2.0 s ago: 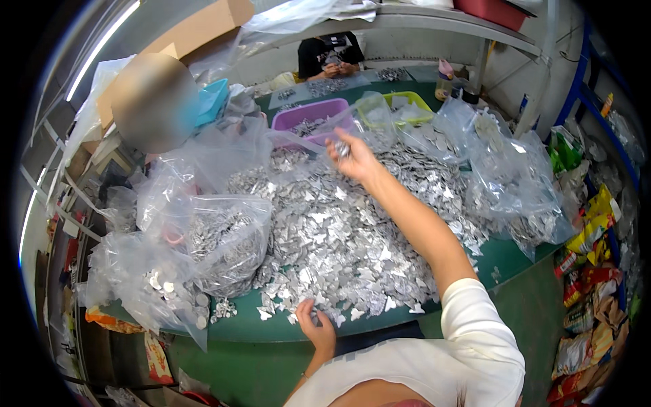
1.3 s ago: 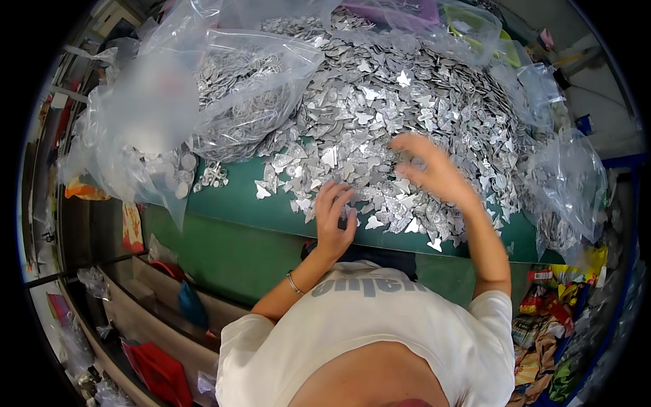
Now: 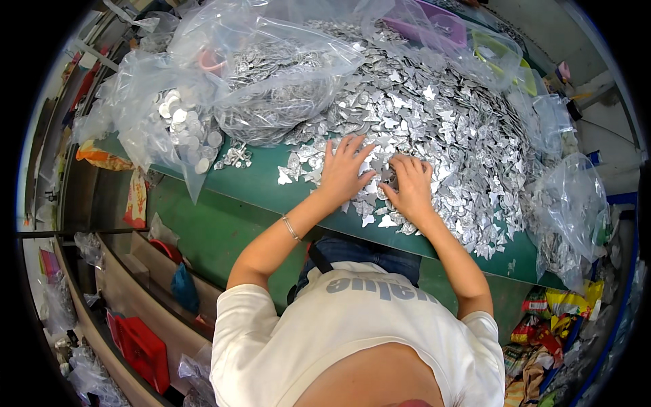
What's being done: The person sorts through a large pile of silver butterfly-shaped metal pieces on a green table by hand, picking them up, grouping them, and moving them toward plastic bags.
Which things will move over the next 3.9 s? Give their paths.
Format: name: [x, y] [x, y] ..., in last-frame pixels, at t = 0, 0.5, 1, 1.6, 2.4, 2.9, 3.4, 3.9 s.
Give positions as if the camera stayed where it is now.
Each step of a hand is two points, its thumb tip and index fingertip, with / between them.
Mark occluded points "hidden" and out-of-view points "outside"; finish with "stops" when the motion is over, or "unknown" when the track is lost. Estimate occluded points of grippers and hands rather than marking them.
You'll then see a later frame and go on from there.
small bunch of silver metal pieces: hidden hidden hidden hidden [478, 184] [480, 174] [482, 166] [445, 196]
left hand: [371, 172]/[373, 147] [362, 167]/[361, 145] [320, 139]/[326, 128] [349, 156]/[356, 143] [375, 134]/[376, 128] [380, 137]/[380, 129] [380, 134]/[383, 127] [441, 183]/[452, 172]
right hand: [383, 186]/[393, 160] [405, 187]/[413, 179] [426, 154]/[436, 147] [446, 151]/[451, 153] [483, 162]/[479, 161] [438, 130]/[445, 125] [471, 157]/[476, 157] [458, 174]/[445, 177]

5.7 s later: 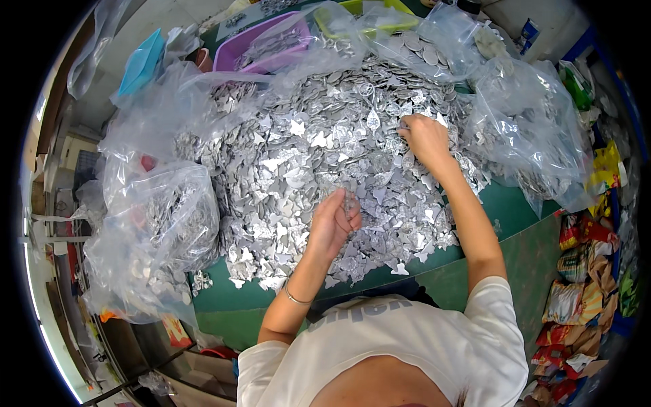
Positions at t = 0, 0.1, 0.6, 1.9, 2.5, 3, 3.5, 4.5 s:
left hand: [339, 189]/[352, 196] [340, 192]/[351, 199] [319, 219]/[326, 223] [351, 240]/[354, 231] [371, 253]/[375, 247] [353, 252]/[360, 244] [357, 262]/[359, 250] [352, 267]/[359, 255]
right hand: [402, 131]/[408, 129] [402, 130]/[405, 129] [531, 140]/[529, 133] [408, 227]/[399, 227] [390, 233]/[392, 240] [533, 140]/[531, 142] [457, 206]/[452, 205] [434, 211]/[439, 205]

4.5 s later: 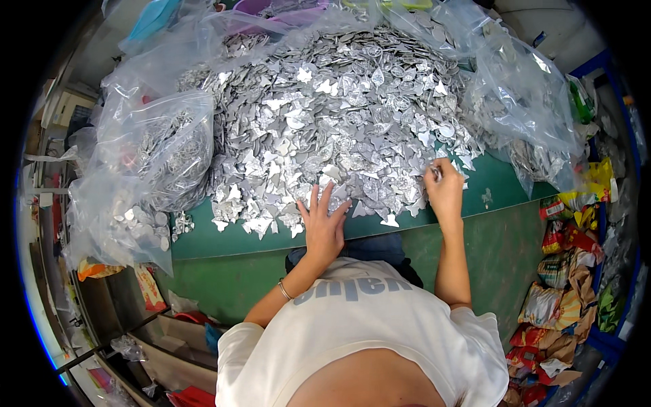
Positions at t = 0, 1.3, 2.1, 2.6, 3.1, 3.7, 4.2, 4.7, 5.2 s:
small bunch of silver metal pieces: [436, 174] [421, 172] [422, 195] [421, 145] hidden hidden hidden hidden hidden
left hand: [340, 218]/[349, 205] [341, 218]/[350, 204] [344, 201]/[353, 194] [302, 207]/[310, 206] [291, 207]/[288, 197] [296, 223]/[294, 213] [317, 229]/[310, 215] [320, 204]/[313, 187] [315, 192]/[300, 173]
right hand: [428, 169]/[433, 164] [406, 165]/[407, 161] [423, 176]/[410, 169] [423, 128]/[410, 120] outside [339, 221]/[331, 185] [338, 199]/[336, 172] [343, 183]/[344, 157] [374, 119]/[379, 102]

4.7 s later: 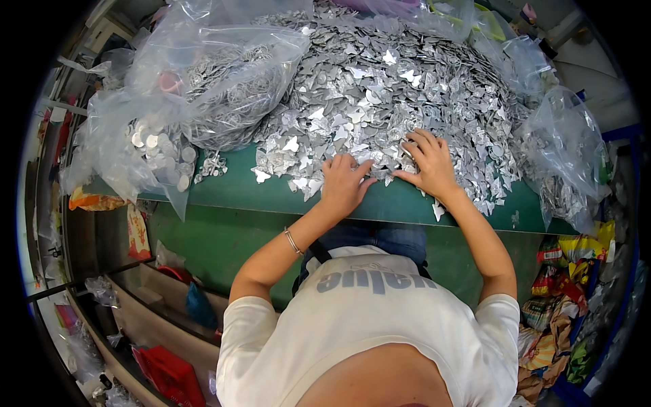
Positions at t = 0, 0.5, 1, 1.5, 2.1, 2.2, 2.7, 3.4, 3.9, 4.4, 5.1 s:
left hand: [372, 181]/[372, 163] [370, 168]/[363, 146] [391, 173]/[386, 138] [385, 167]/[381, 146] [386, 181]/[384, 158] [398, 184]/[396, 160] [369, 167]/[364, 158] [376, 171]/[376, 153] [380, 180]/[383, 163] [371, 172]/[373, 162] [374, 171]/[379, 146]
right hand: [401, 167]/[410, 144] [444, 119]/[452, 106] [409, 162]/[414, 146] [404, 189]/[398, 179] [442, 177]/[443, 172] [450, 174]/[451, 168] [485, 166]/[477, 155] [411, 189]/[415, 176] [394, 184]/[400, 177] [563, 153]/[564, 153] [434, 152]/[437, 137]

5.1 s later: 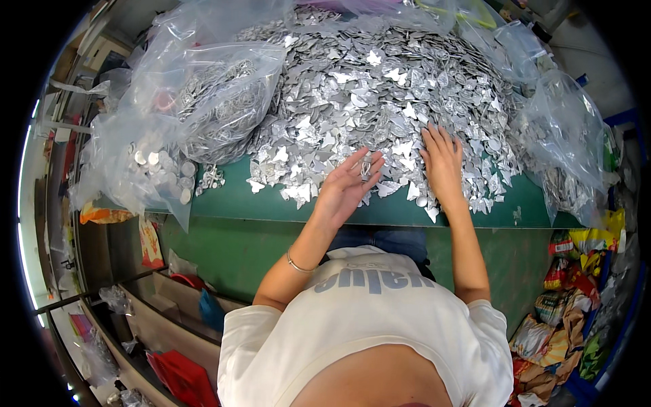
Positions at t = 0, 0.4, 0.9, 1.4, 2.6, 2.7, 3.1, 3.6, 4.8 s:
silver openwork metal piece: [365, 167] [353, 179] [329, 171] [337, 120] hidden hidden hidden hidden hidden
left hand: [361, 177]/[366, 151] [352, 179]/[356, 163] [326, 174]/[325, 156] [329, 118]/[333, 108] [393, 189]/[402, 165] [411, 190]/[419, 169] [426, 189]/[435, 173] [432, 153]/[437, 148] [441, 164]/[435, 164]
right hand: [425, 151]/[426, 136] [455, 151]/[456, 142] [456, 159]/[456, 151] [451, 159]/[447, 150] [467, 177]/[472, 164] [459, 182]/[465, 172] [462, 180]/[470, 174] [462, 189]/[470, 179] [516, 200]/[514, 189]

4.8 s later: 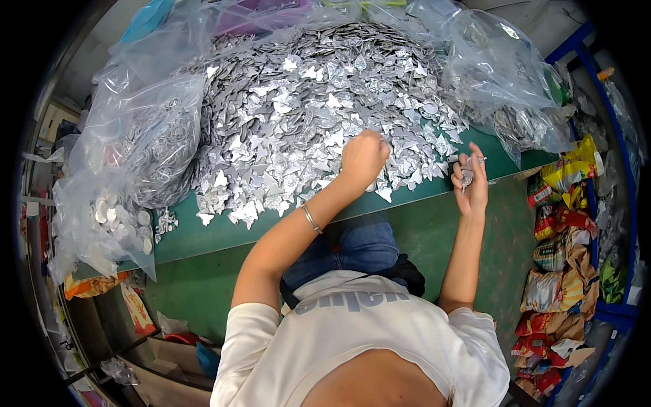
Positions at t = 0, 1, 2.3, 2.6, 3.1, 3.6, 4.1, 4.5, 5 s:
handful of silver leaf-shaped pieces: hidden [337, 216] hidden [303, 221] [297, 224] [283, 219] [269, 224] [269, 242] [264, 250]
left hand: [382, 144]/[377, 147] [334, 179]/[343, 202] [311, 204]/[329, 206] [286, 193]/[311, 182] [278, 204]/[299, 196] [265, 204]/[286, 184] [266, 227]/[274, 194] [258, 231]/[271, 209] [248, 233]/[265, 226]
right hand: [472, 155]/[466, 145] [378, 123]/[370, 119] [328, 113]/[327, 110] [307, 186]/[305, 181] [290, 165]/[295, 151] [295, 188]/[287, 180] [234, 194]/[216, 179] [290, 164]/[275, 161] [222, 214]/[204, 205]

